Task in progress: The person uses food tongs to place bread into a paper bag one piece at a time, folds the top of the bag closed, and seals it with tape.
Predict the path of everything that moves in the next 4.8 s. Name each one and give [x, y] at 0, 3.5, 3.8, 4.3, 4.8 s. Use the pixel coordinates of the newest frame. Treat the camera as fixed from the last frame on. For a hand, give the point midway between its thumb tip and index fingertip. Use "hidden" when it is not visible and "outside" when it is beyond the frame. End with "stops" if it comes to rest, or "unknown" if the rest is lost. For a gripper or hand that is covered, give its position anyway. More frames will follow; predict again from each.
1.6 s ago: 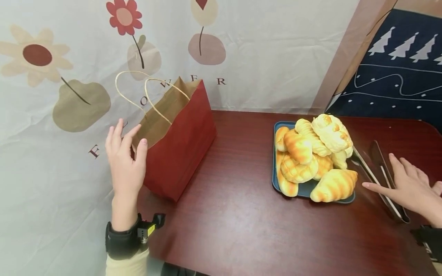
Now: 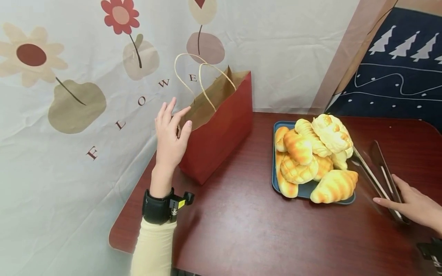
red paper bag: [215, 126] [236, 119] stops
metal food tongs: [382, 182] [385, 156] [380, 164] [375, 166] [377, 169]
left hand: [191, 114] [208, 105] stops
right hand: [392, 185] [419, 177] [411, 185] [399, 186] [401, 188]

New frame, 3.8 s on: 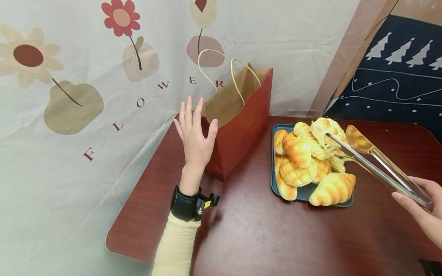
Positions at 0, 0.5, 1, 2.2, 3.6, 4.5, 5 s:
metal food tongs: [378, 166] [373, 169] [374, 171] [317, 129] [279, 133] [284, 136] [286, 136]
pale braided bread: [329, 136] [329, 136] [329, 136] [261, 83] [232, 99] [238, 102] [229, 122]
left hand: [209, 108] [210, 108] [210, 108] [212, 113] [213, 112] [195, 109] [196, 110]
right hand: [408, 187] [396, 188] [398, 191] [342, 153] [304, 150] [308, 153] [308, 153]

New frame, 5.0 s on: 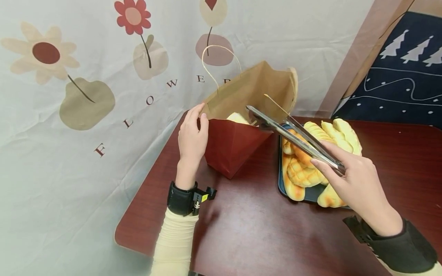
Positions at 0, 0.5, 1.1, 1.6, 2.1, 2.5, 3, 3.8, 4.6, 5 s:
metal food tongs: [296, 135] [320, 139] [352, 170] [349, 187] [345, 190] [347, 190] [346, 186] [348, 186] stops
golden striped croissant: [302, 151] [302, 151] [302, 151] [302, 151] [302, 151] [302, 151] [306, 147] [307, 148] stops
right hand: [318, 153] [343, 159] [375, 191] [369, 208] [371, 210] [376, 207] [379, 205] stops

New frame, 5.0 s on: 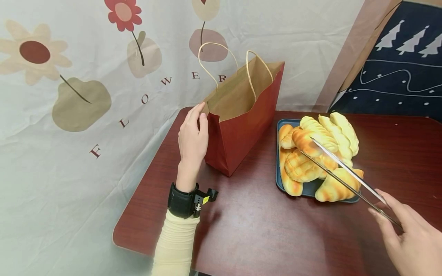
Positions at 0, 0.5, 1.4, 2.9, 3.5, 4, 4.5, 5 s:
metal food tongs: [349, 181] [354, 179] [359, 171] hidden [365, 192] [369, 187] [362, 175] [347, 156]
golden striped croissant: [307, 141] [310, 135] [311, 122] [322, 150] [325, 147] [332, 135] [320, 120] [300, 102]
right hand: [379, 198] [386, 197] [392, 191] unknown

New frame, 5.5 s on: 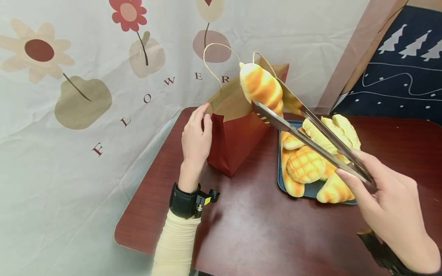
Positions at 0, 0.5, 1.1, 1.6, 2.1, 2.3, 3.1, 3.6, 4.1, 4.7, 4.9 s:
metal food tongs: [315, 138] [287, 120] [274, 117] [274, 117] [279, 119] [280, 120] [283, 119] [326, 110] [365, 140] [360, 178] [357, 188]
golden striped croissant: [262, 90] [236, 81] [229, 83] [234, 89] [240, 86] [242, 86] hidden hidden hidden hidden hidden
right hand: [345, 164] [317, 147] [302, 140] [301, 141] [302, 140] [303, 141] [306, 144] [350, 142] [388, 164] [394, 213] unknown

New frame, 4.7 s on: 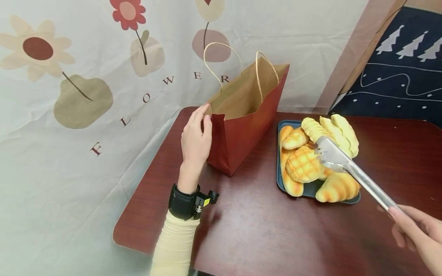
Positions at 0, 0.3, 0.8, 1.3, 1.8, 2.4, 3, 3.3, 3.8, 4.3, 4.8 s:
metal food tongs: [359, 177] [356, 187] [350, 204] [338, 203] [342, 203] [348, 200] [352, 192] [352, 189] [346, 178] [330, 159] [302, 139]
round crosshatched bun: [305, 165] [305, 165] [305, 165] [305, 165] [306, 163] [311, 156] [317, 145] [317, 140] [308, 123] [291, 103] [260, 86]

